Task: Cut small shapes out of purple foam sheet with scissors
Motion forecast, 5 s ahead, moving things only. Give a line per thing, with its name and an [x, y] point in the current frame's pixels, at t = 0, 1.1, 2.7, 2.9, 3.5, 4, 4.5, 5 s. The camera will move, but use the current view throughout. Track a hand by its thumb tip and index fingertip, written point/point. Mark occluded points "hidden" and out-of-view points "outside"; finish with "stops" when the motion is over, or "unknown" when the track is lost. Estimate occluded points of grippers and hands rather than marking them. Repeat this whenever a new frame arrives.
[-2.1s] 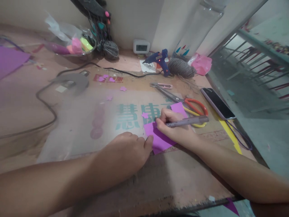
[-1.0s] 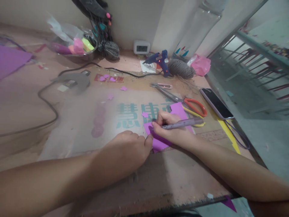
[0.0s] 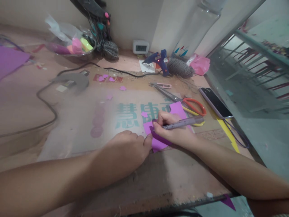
purple mechanical pencil: [180, 124] [182, 120] [184, 64] [198, 71] [197, 87] [163, 121] [159, 118] [157, 121]
small gray eraser: hidden hidden hidden hidden hidden [155, 124] [151, 119] [149, 120]
left hand: [139, 147]/[146, 143] [141, 148]/[148, 139] [154, 153]/[156, 144] [155, 151]/[158, 145] [147, 151]/[155, 146] [146, 152]/[154, 148] stops
right hand: [153, 123]/[163, 128] [157, 118]/[167, 123] [181, 68]/[180, 70] [196, 77]/[192, 76] [184, 97]/[181, 93] [159, 124]/[156, 123] [158, 121]/[154, 120] [158, 122]/[153, 121]

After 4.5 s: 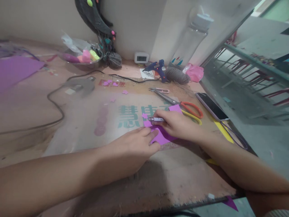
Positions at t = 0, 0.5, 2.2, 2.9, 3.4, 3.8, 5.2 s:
purple mechanical pencil: [158, 119] [157, 122] [177, 115] [187, 109] [177, 114] [178, 113] [175, 109]
right hand: [157, 122]/[154, 121] [157, 123]/[152, 122] [154, 116]/[163, 119] [160, 109]/[171, 116] [203, 79]/[182, 110] [197, 80]/[195, 105] [174, 94]/[157, 112]

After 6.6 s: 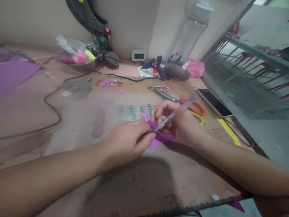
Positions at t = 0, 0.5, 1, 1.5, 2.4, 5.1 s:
left hand: [152, 134]/[146, 141] [152, 133]/[153, 134] [152, 133]/[152, 136] [153, 134]/[152, 137] [153, 134]/[152, 136] [146, 153]/[146, 149]
right hand: [174, 107]/[160, 119] [191, 77]/[190, 100] [196, 75]/[192, 104] [191, 80]/[191, 104] [193, 77]/[191, 105] [150, 116]/[159, 119]

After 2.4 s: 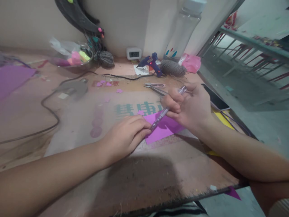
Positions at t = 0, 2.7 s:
left hand: [150, 130]/[150, 132] [145, 149]/[145, 146]
right hand: [185, 72]/[185, 99] [147, 113]/[156, 115]

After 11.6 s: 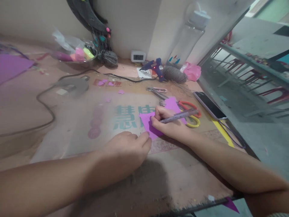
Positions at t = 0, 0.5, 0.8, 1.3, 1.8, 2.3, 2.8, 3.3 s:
purple mechanical pencil: [176, 117] [183, 107] [173, 112] [173, 134] [169, 136] [167, 131] [175, 130] [173, 129]
small gray eraser: [162, 103] [162, 103] [163, 103] [152, 125] [150, 123] [149, 121] [152, 125] [152, 124]
right hand: [152, 119]/[161, 121] [165, 97]/[159, 96] [161, 105]/[161, 105] [153, 128]/[152, 128] [152, 124]/[151, 125] [154, 121]/[153, 122] [155, 126]/[154, 126] [152, 125]/[153, 125]

